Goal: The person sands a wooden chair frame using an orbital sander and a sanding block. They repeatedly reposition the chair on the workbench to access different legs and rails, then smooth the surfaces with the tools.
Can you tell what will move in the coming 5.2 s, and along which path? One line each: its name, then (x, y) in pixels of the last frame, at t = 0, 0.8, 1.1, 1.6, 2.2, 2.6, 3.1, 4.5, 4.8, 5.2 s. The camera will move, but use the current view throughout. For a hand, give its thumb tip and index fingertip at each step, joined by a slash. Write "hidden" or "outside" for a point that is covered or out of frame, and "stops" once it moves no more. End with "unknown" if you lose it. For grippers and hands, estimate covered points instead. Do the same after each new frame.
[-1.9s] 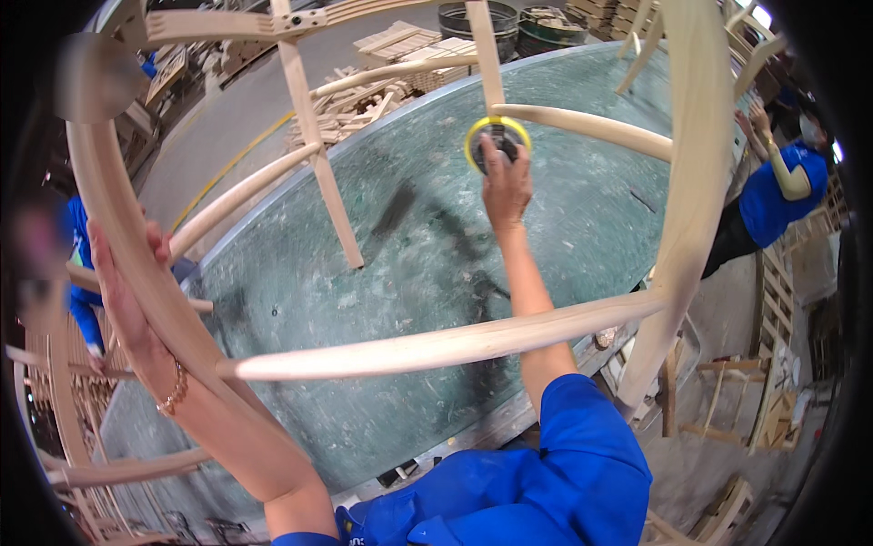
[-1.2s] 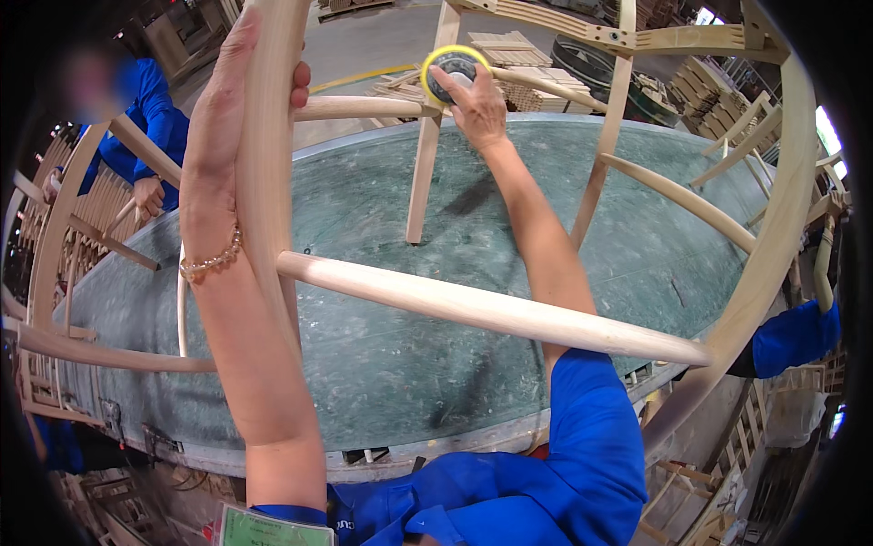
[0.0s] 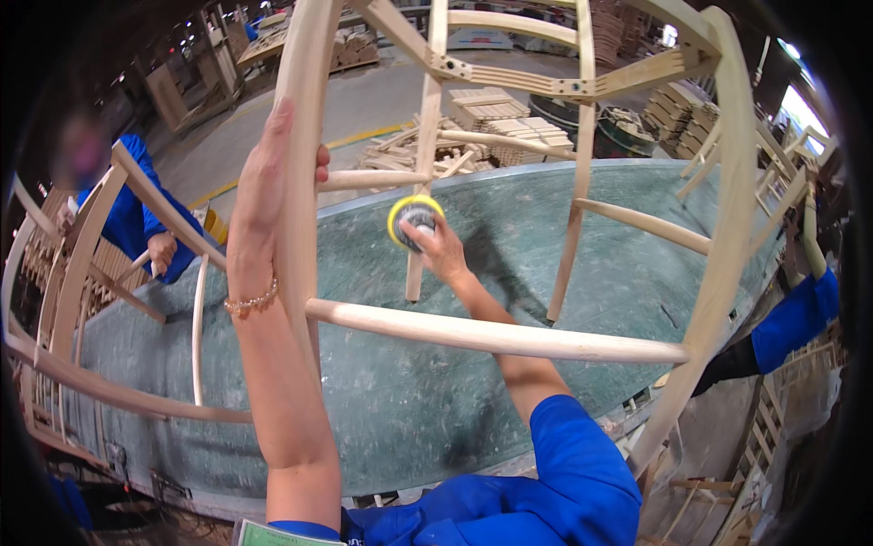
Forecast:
light wooden chair frame: (505, 171) (547, 159) (530, 188) (522, 217) (584, 200) (592, 215) (589, 196) (573, 186) (570, 184) (573, 194)
orbital sander with yellow pad: (416, 222) (440, 431) (443, 434) (456, 435) stops
left hand: (280, 99)/(316, 133) (272, 129)/(314, 156) (270, 181)/(312, 207) (243, 327)/(288, 321) (470, 418)/(455, 369) (437, 259)/(431, 251) (387, 234)/(371, 230) (388, 290)/(403, 305) (388, 303)/(402, 315) (387, 332)/(400, 337)
right hand: (421, 248)/(401, 223) (445, 447)/(432, 419) (414, 455)/(422, 409) (321, 448)/(327, 446) (543, 506)/(555, 499) (577, 486)/(595, 486) (608, 432)/(616, 430) (666, 358)/(667, 359) (664, 368)/(664, 370) (654, 389)/(654, 393)

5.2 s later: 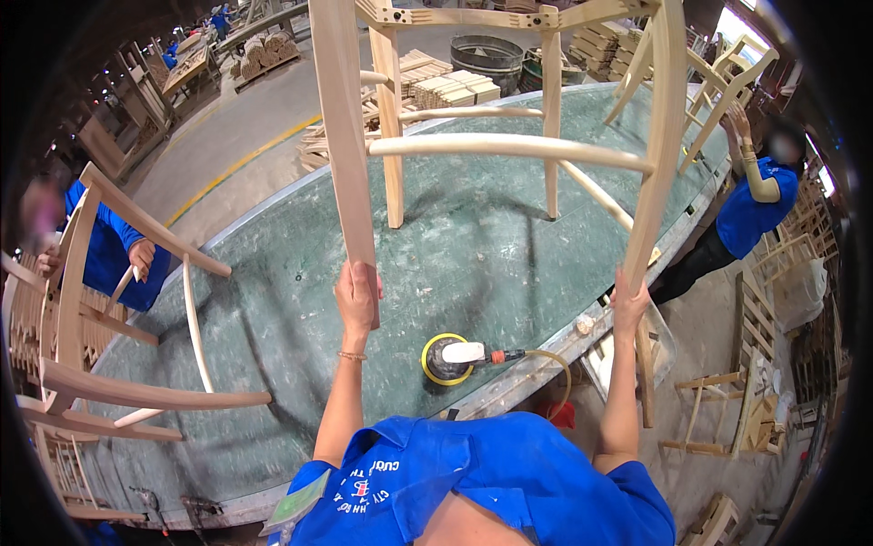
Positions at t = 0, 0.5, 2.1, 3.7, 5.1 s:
light wooden chair frame: (491, 109) (490, 120) (487, 88) (358, 205) hidden
left hand: (358, 262)/(371, 269) (364, 305)/(376, 306) (359, 267)/(373, 272) (338, 322)/(351, 316) unknown
right hand: (619, 268)/(621, 275) (596, 328)/(596, 333) (478, 275)/(474, 265) (674, 271)/(675, 255) (550, 344)/(568, 324)

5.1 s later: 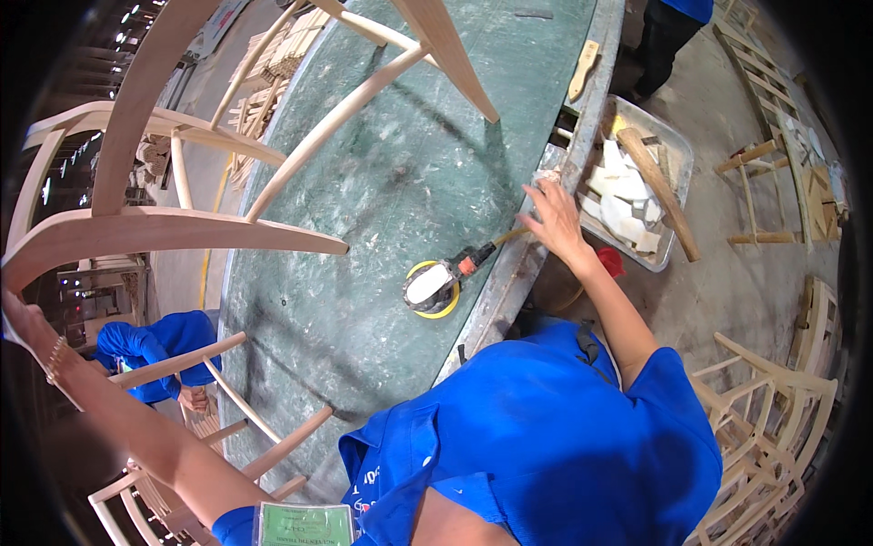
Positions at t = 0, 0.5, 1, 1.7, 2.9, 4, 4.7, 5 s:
light wooden chair frame: hidden hidden (207, 246) (211, 331) (145, 229) (197, 181) (240, 168) (234, 173)
small pale sanding block: (547, 179) (507, 197) (455, 221) (466, 260) (293, 295) (415, 256) (316, 232) (340, 241)
right hand: (524, 216)/(528, 184) (538, 193)/(531, 164) (451, 193)/(446, 204) (460, 238)/(459, 244) (297, 266)/(283, 236) (412, 268)/(411, 262) (310, 240)/(310, 233) (336, 249)/(335, 243)

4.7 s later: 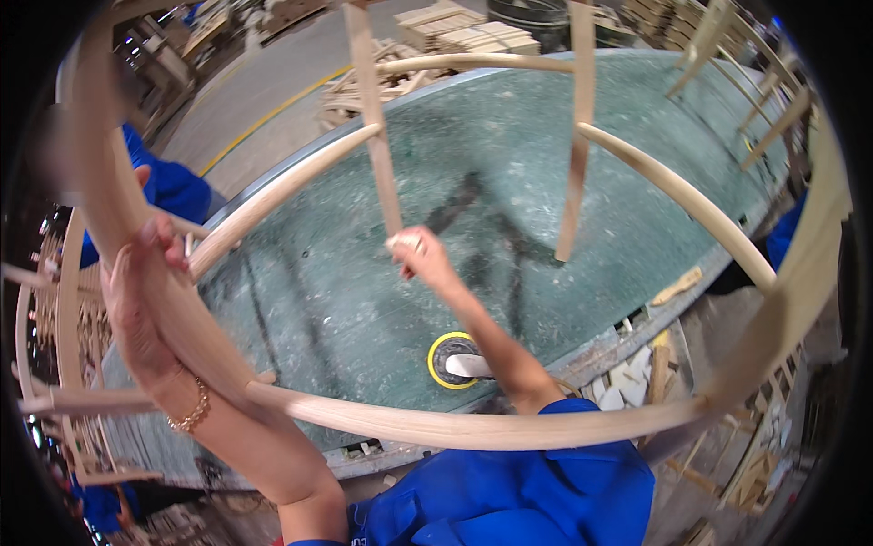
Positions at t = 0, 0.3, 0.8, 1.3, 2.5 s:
light wooden chair frame: (464, 177) (463, 183) (448, 196) (431, 207) (439, 212)
small pale sanding block: (405, 243) (418, 269) (396, 110) (387, 110) (400, 124)
left hand: (137, 226)/(143, 177) (148, 188)/(156, 144) (143, 195)/(155, 152) (145, 200)/(154, 157) (137, 206)/(155, 161)
right hand: (395, 245)/(396, 237) (410, 273)/(409, 264) (388, 114)/(389, 104) (385, 114)/(381, 103) (394, 124)/(396, 119)

